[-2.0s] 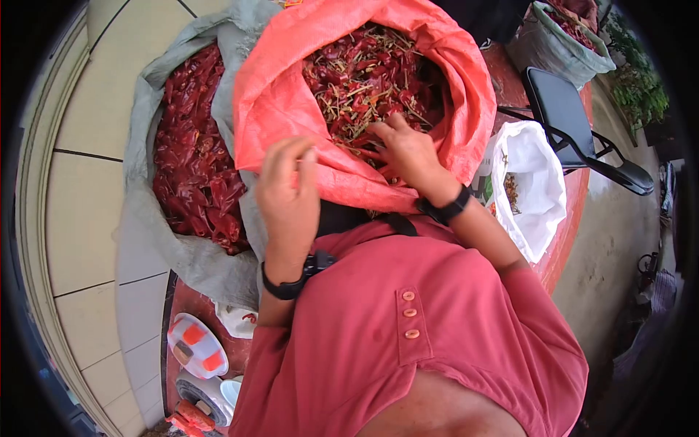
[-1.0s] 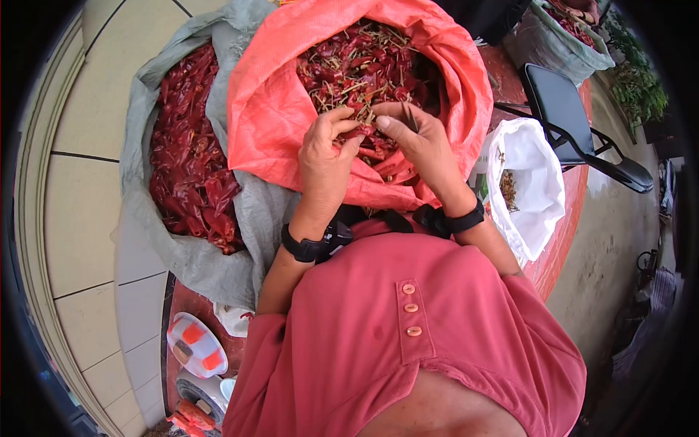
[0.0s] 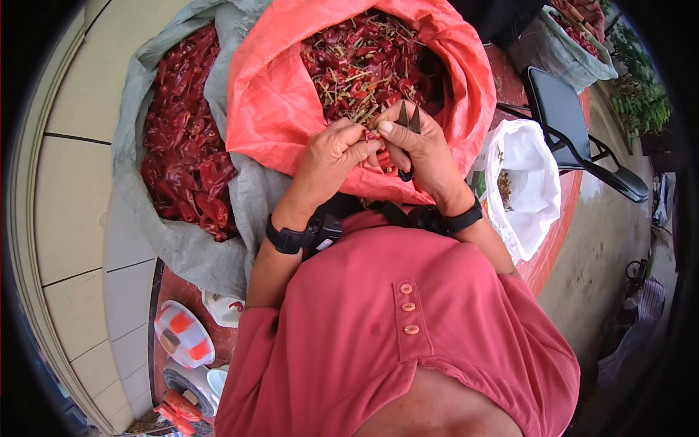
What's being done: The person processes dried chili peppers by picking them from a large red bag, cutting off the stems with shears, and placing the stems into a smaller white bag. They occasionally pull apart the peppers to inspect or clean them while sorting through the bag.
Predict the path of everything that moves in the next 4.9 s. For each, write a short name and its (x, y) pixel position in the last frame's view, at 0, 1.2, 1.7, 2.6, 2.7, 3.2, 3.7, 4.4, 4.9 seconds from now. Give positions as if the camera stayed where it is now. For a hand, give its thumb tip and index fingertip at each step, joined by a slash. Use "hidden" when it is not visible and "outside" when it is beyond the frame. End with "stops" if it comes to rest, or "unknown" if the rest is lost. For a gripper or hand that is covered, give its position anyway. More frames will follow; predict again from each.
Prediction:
small metal snips with blue handle: (407, 129) (404, 117) hidden hidden hidden (418, 119) (468, 123) hidden hidden
small yellowish-red dried chili: (371, 135) (370, 117) (354, 120) hidden hidden hidden hidden hidden hidden
left hand: (374, 145)/(370, 143) (357, 103)/(366, 118) (341, 106)/(348, 117) (156, 161)/(151, 163) (160, 168)/(154, 165) (396, 173)/(399, 145) (419, 150)/(421, 153) (430, 155)/(433, 150) (426, 152)/(429, 145)
right hand: (384, 120)/(385, 126) (387, 102)/(385, 108) (363, 116)/(364, 113) (542, 170)/(542, 161) (535, 166)/(533, 155) (410, 94)/(401, 89) (461, 99)/(455, 90) (444, 87)/(437, 71) (442, 69)/(435, 55)

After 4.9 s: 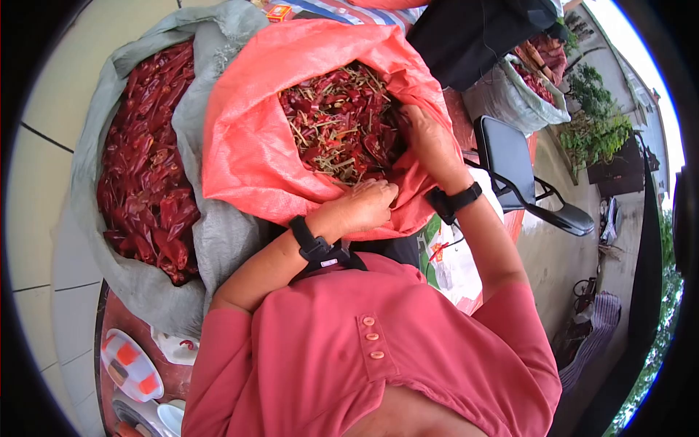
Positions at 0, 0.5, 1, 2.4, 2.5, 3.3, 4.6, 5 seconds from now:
large red woven sack: (331, 128) (337, 124) (356, 108) (389, 109) (390, 108) (378, 118) (359, 134) (351, 132)
small metal snips with blue handle: hidden hidden hidden (463, 149) (463, 149) (492, 163) hidden (390, 164)
left hand: (384, 206)/(387, 199) (372, 147)/(378, 146) (407, 141)/(411, 137) (399, 113)/(402, 108) (398, 113)/(401, 107) (400, 129)/(406, 119) (310, 167)/(342, 108) (277, 97)/(306, 59)
right hand: (408, 126)/(403, 112) (436, 175)/(464, 158) (495, 130)/(491, 118) (464, 145)/(461, 140) (464, 146)/(461, 140) (483, 152)/(482, 145) (470, 173)/(482, 167) (389, 170)/(404, 148)

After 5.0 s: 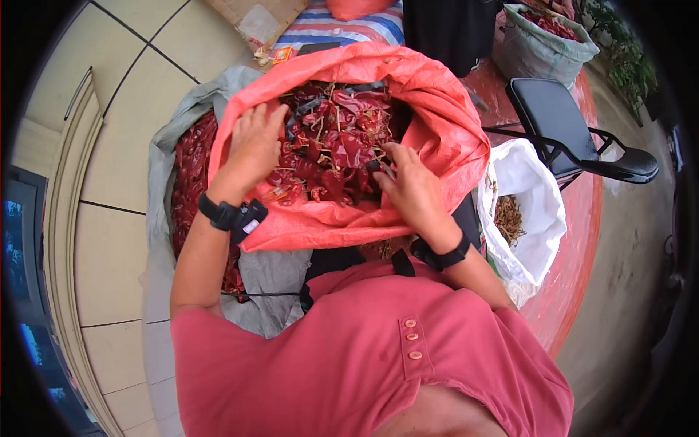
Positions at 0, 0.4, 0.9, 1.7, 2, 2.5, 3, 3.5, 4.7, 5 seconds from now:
small metal snips with blue handle: (380, 167) hidden hidden (371, 175) (373, 180) (376, 188) (380, 196) (500, 200) (367, 209) (372, 216)
plump dark red dried chili: hidden hidden (349, 182) (338, 185) (344, 200) (347, 217) (351, 217) (354, 214) (344, 207) (353, 218)
left hand: (272, 142)/(280, 105) (269, 127)/(267, 116) (340, 189)/(329, 183) (350, 190)/(331, 164) (367, 210)/(342, 155) (373, 222)/(366, 229) (380, 223)/(379, 231) (378, 232)/(372, 196) (351, 213)/(347, 200) (357, 225)/(358, 214)
right hand: (381, 173)/(388, 147) (363, 166)/(362, 149) (361, 189)/(350, 167) (345, 181)/(346, 168) (346, 195)/(346, 189) (352, 208)/(352, 203) (362, 185)/(359, 194) (512, 160)/(504, 152) (362, 225)/(372, 200) (366, 231)/(374, 210)

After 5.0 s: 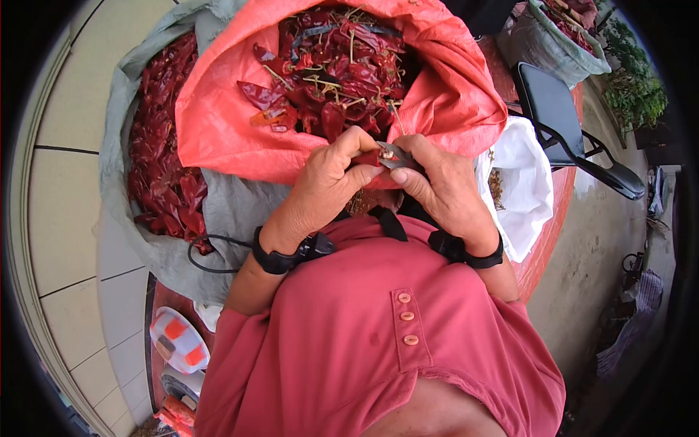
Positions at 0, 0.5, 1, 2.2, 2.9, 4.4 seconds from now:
small metal snips with blue handle: (400, 158) (396, 158) (393, 171) (508, 156) (504, 164) (547, 169)
plump dark red dried chili: (370, 157) (378, 162) (377, 176) (286, 162) hidden hidden
thin dark plastic strip: (331, 28) (331, 28) (331, 28) (331, 28) (331, 28) (555, 148)
left hand: (374, 167)/(377, 154) (372, 157)/(378, 155) (379, 166)/(386, 171) (287, 160)/(290, 149) (316, 44)/(306, 25) (387, 115)/(398, 93)
right hand: (393, 176)/(401, 151) (392, 173)/(403, 157) (386, 191)/(394, 164) (524, 146)/(495, 142) (513, 153)/(503, 148) (538, 158)/(541, 153)

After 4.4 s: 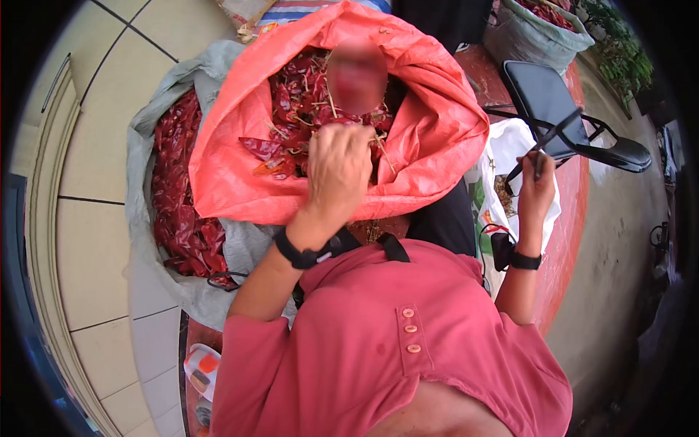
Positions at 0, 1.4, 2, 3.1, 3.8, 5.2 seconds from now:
small metal snips with blue handle: (537, 167) (404, 173) (415, 163) (544, 169) hidden (401, 112)
small red dried chili: hidden (374, 160) (379, 179) (211, 226) hidden hidden
left hand: (366, 152)/(371, 131) (389, 167)/(381, 152) (385, 189)/(373, 193) (222, 225)/(207, 204) (306, 195)/(298, 176) (323, 148)/(302, 127)
right hand: (527, 158)/(530, 153) (386, 166)/(386, 147) (386, 164)/(381, 160) (532, 161)/(531, 153) (438, 147)/(432, 137) (415, 67)/(402, 63)

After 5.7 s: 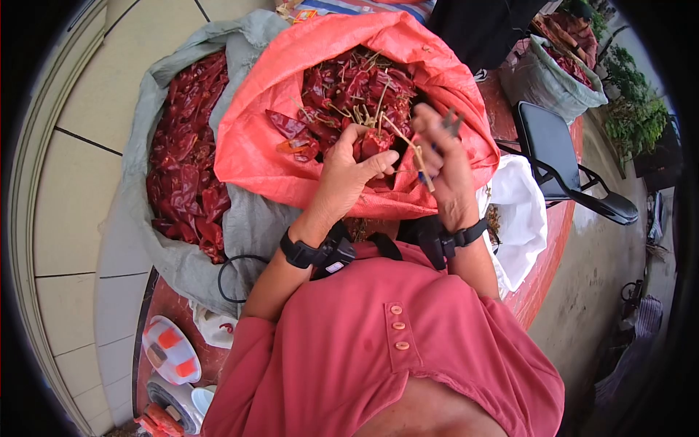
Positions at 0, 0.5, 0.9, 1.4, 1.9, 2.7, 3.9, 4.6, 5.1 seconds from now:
small metal snips with blue handle: (444, 132) (414, 149) (384, 172) (396, 162) (391, 164) (391, 172) (399, 168) hidden hidden
long red dried chili: (375, 145) (372, 163) (365, 165) (366, 180) (357, 185) (347, 186) (364, 192) (246, 197) hidden
long tan chili stalk: (416, 156) (394, 183) (390, 191) (385, 201) (378, 203) (378, 219) (447, 217) hidden hidden
left hand: (394, 156)/(382, 135) (386, 169)/(372, 142) (376, 166)/(374, 153) (376, 186)/(382, 177) (371, 190)/(378, 184) (362, 193)/(354, 173) (368, 203)/(364, 181) (259, 188)/(247, 166) (231, 183)/(221, 162)
right hand: (433, 119)/(419, 107) (384, 153)/(379, 145) (376, 158)/(379, 154) (384, 157)/(380, 160) (380, 160)/(372, 160) (367, 179)/(365, 177) (373, 177)/(390, 197) (525, 167)/(519, 172) (516, 212)/(517, 217)

